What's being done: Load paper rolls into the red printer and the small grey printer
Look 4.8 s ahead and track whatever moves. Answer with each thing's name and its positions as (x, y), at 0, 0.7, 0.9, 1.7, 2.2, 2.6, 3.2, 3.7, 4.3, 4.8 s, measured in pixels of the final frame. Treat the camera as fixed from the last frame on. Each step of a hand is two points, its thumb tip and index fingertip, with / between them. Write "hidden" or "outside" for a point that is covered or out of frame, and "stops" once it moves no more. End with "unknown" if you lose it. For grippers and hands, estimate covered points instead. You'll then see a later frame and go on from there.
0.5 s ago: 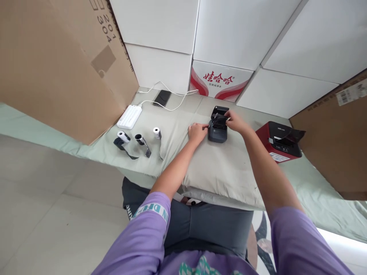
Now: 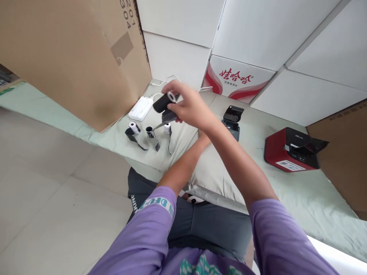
small grey printer: (232, 128) (226, 130) (226, 130) (232, 132) (234, 130) (233, 131) (231, 132) (256, 115) (267, 114) (267, 118)
thick black paper roll with white end: (164, 102) (159, 129) stops
thin black paper roll: (151, 133) (151, 133) (151, 132) (237, 117) (230, 124) hidden hidden hidden hidden hidden
right hand: (168, 104)/(165, 95) (161, 126)/(153, 126) (152, 129)/(148, 127) (238, 119)/(240, 115) (237, 121)/(236, 117) (238, 122)/(236, 119) (236, 128)/(236, 121) (243, 122)/(262, 117) (257, 118)/(282, 115) (274, 151)/(329, 158)

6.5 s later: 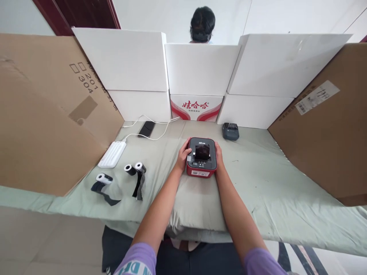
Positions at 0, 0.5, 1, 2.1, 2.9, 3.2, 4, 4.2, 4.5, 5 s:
thin black paper roll with white end: hidden hidden hidden (209, 160) (209, 160) (207, 155) (121, 161) (114, 171) (115, 170) (119, 171)
left hand: (191, 148)/(192, 138) (190, 146)/(192, 138) (191, 153)/(191, 137) (189, 158)/(190, 139) (193, 149)/(194, 146) (200, 155)/(200, 153) (123, 162)/(115, 152) (114, 172)/(108, 167) (118, 170)/(108, 168) (127, 168)/(126, 162)

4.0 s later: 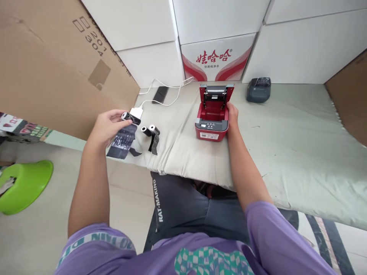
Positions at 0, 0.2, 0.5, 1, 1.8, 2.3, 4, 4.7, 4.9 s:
thick black paper roll with white end: (147, 132) (147, 132) (147, 132) (147, 132) (206, 105) (215, 115) (204, 128) stops
thin black paper roll with white end: (131, 118) (132, 129) (134, 130) (137, 131) stops
left hand: (136, 122)/(130, 113) (133, 132)/(129, 127) (138, 130)/(131, 129) (144, 129)/(144, 124) (207, 109)/(211, 102) (214, 116)/(216, 118) (209, 120)/(212, 120) (203, 121)/(205, 129) (205, 123)/(206, 129)
right hand: (228, 96)/(227, 110) (228, 96)/(228, 110) (228, 96)/(228, 110) (228, 96)/(228, 110) (227, 97)/(227, 110) (228, 97)/(226, 108) (228, 102)/(226, 93) (234, 99)/(227, 101) (234, 100)/(229, 103)

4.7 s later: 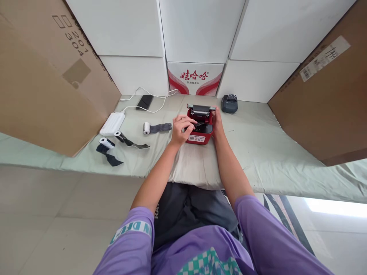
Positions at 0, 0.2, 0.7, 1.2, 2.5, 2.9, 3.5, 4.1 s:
red printer: (200, 126) (200, 126) (200, 127) (200, 126) (199, 126) (211, 124) (266, 127) (264, 127)
left hand: (193, 123)/(194, 131) (194, 125)/(194, 131) (196, 120)/(195, 122) (189, 120)/(189, 121) (185, 118)/(188, 114) unknown
right hand: (216, 107)/(209, 109) (216, 107)/(211, 110) (217, 107)/(211, 110) (215, 107)/(211, 111) (210, 114)/(209, 112) (220, 131)/(220, 120) (283, 132)/(280, 126) (221, 110)/(238, 104)

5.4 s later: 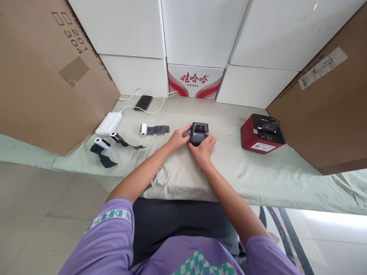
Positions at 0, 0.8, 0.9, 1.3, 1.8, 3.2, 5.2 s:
left hand: (189, 136)/(193, 124) (181, 139)/(193, 130) (181, 138)/(193, 131) (181, 137)/(193, 131) (182, 137)/(193, 130) (184, 138)/(192, 131) (186, 136)/(194, 127)
right hand: (190, 143)/(205, 134) (207, 138)/(209, 130) (207, 138)/(209, 130) (206, 138)/(209, 130) (205, 137)/(209, 131) (207, 135)/(207, 132) (200, 125)/(203, 125)

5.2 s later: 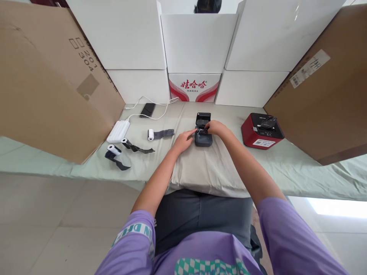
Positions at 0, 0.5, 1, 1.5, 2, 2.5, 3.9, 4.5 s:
thin black paper roll: (202, 128) (197, 109) (145, 142) stops
thin black paper roll with white end: (127, 143) (127, 143) (127, 143) (123, 142) (205, 115) (204, 124) hidden hidden
right hand: (203, 127)/(206, 127) (197, 114)/(198, 108) (150, 141)/(140, 140) (123, 143)/(120, 141) (203, 115)/(204, 109) (206, 126)/(202, 120) (208, 129)/(206, 121) (208, 132)/(205, 120)

